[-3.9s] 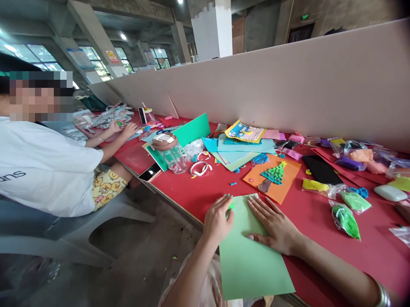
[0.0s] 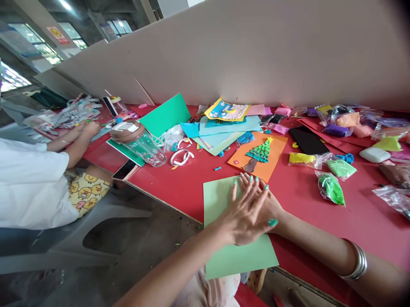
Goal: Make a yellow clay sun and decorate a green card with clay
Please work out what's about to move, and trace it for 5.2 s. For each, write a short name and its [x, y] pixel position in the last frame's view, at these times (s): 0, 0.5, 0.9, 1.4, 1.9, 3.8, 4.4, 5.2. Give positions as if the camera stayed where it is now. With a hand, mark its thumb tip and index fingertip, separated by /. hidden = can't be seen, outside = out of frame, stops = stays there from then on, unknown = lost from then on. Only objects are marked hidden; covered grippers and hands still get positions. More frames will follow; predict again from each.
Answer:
smartphone in a pale case: [125, 170] [125, 170] [125, 170] [125, 170] [125, 170] [160, 201] [187, 189] [184, 188]
small green clay piece: hidden [230, 206] hidden hidden hidden [222, 189] stops
left hand: [275, 223]/[271, 184] [233, 193]/[238, 174] [231, 182]/[224, 166] [251, 192]/[248, 170] [249, 194]/[245, 170] [161, 216]/[154, 204] [201, 177]/[180, 186] [187, 170]/[174, 185]
right hand: [222, 211]/[225, 183] [232, 232]/[238, 179] [232, 232]/[238, 179] [230, 228]/[233, 180] [231, 229]/[237, 179] [236, 218]/[239, 178] [237, 218]/[240, 179] unknown

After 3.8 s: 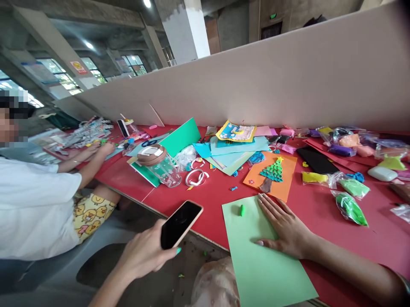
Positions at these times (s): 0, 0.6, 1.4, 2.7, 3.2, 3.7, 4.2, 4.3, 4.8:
smartphone in a pale case: [181, 225] [207, 211] stops
left hand: [183, 242]/[173, 229] [220, 199]/[198, 208] [207, 191]/[194, 207] [204, 184]/[194, 204] [205, 185]/[194, 204] [209, 212]/[191, 218] [202, 186]/[193, 212] [202, 183]/[193, 211] [201, 182]/[193, 211]

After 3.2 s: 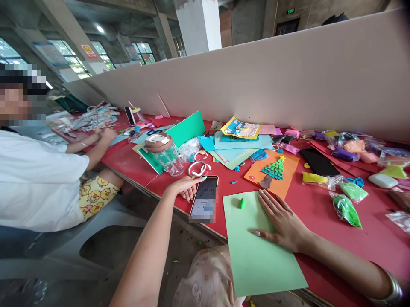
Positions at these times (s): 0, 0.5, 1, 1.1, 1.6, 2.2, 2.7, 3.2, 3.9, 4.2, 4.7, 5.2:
left hand: [206, 176]/[194, 193] [208, 202]/[191, 205] [204, 177]/[193, 200] [204, 174]/[193, 199] [203, 173]/[193, 199] [204, 173]/[194, 198] [205, 174]/[194, 198] [209, 181]/[194, 199] [208, 178]/[194, 199] [212, 194]/[193, 202] [209, 183]/[194, 199] unknown

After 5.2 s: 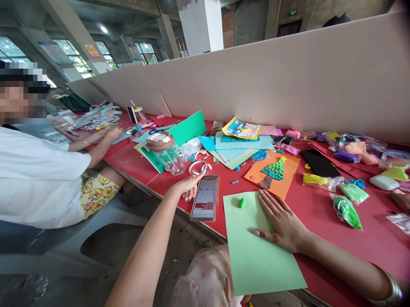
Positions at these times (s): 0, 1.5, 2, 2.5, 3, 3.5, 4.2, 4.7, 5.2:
small green clay piece: [242, 203] hidden [190, 212] [189, 208] [188, 196] [188, 184] [194, 183] [191, 186] [187, 190]

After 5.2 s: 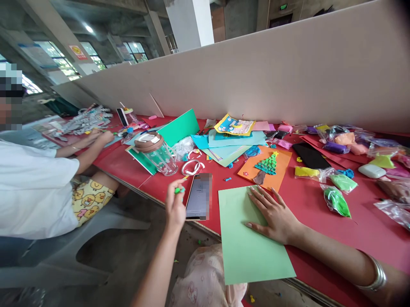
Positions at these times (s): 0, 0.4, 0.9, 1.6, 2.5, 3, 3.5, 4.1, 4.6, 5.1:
small green clay piece: [179, 190] hidden hidden hidden hidden hidden hidden [244, 207] stops
left hand: [182, 189]/[184, 181] [253, 222]/[254, 209] [255, 242]/[260, 218] [259, 250]/[269, 228] [250, 220]/[254, 214] [259, 235]/[259, 216] [255, 236]/[257, 219] [247, 217]/[246, 192] [213, 185]/[190, 172] [203, 194]/[187, 176]
right hand: [249, 224]/[248, 194] [250, 226]/[249, 194] [251, 232]/[251, 194] [253, 229]/[251, 194] [249, 235]/[251, 193] [250, 236]/[251, 194] [249, 238]/[251, 193] [248, 236]/[249, 193] [248, 236]/[241, 199] unknown

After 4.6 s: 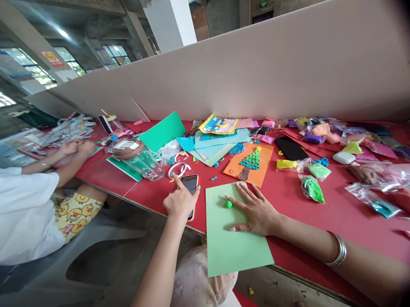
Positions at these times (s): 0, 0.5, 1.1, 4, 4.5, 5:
smartphone in a pale case: [186, 196] [182, 197] [174, 204] hidden hidden hidden
left hand: [198, 185]/[174, 175] [189, 195]/[171, 179] [174, 217]/[153, 199] unknown

